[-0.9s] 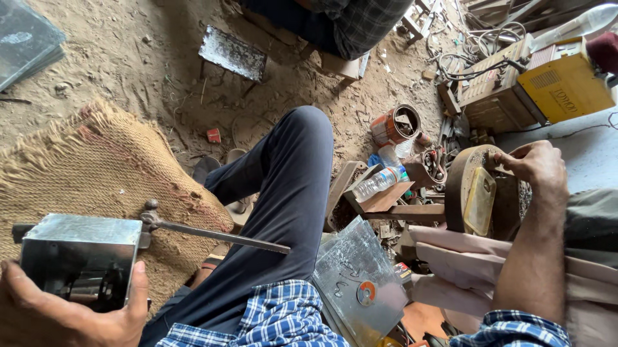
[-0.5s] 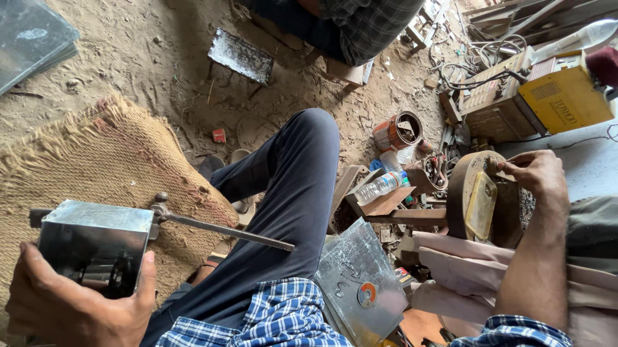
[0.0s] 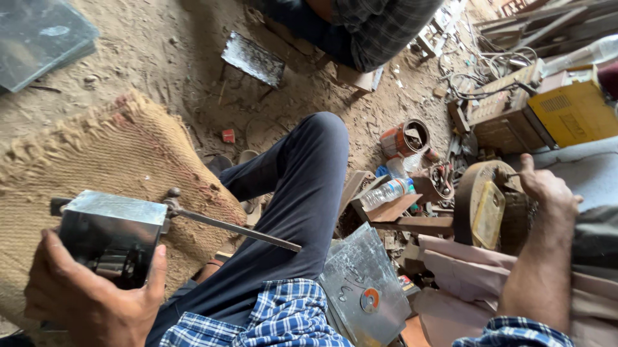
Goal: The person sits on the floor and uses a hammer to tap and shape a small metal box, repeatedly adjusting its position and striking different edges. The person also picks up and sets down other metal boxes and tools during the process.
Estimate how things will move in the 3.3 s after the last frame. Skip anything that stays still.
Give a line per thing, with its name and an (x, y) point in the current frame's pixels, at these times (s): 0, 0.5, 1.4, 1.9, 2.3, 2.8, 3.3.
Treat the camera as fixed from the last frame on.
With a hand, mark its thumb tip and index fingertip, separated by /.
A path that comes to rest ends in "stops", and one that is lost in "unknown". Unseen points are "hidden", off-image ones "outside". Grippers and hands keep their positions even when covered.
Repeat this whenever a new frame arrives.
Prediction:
small shiny metal box: (113, 237) (111, 237) (114, 237) (121, 238) (118, 239) (117, 241) (139, 233)
short flat brown bar: (504, 176) (503, 175) (502, 150) (497, 152) (492, 169) (490, 186) hidden
left hand: (155, 251)/(51, 241) (157, 247)/(52, 238) (160, 248)/(54, 239) (165, 249)/(60, 240) (164, 251)/(60, 243) (164, 255)/(60, 246) (180, 247)/(71, 240)
right hand: (526, 155)/(535, 174) (539, 151)/(537, 168) (537, 137)/(520, 142) (526, 127)/(506, 142) (520, 131)/(493, 153) (507, 142)/(490, 153) (457, 133)/(451, 125)

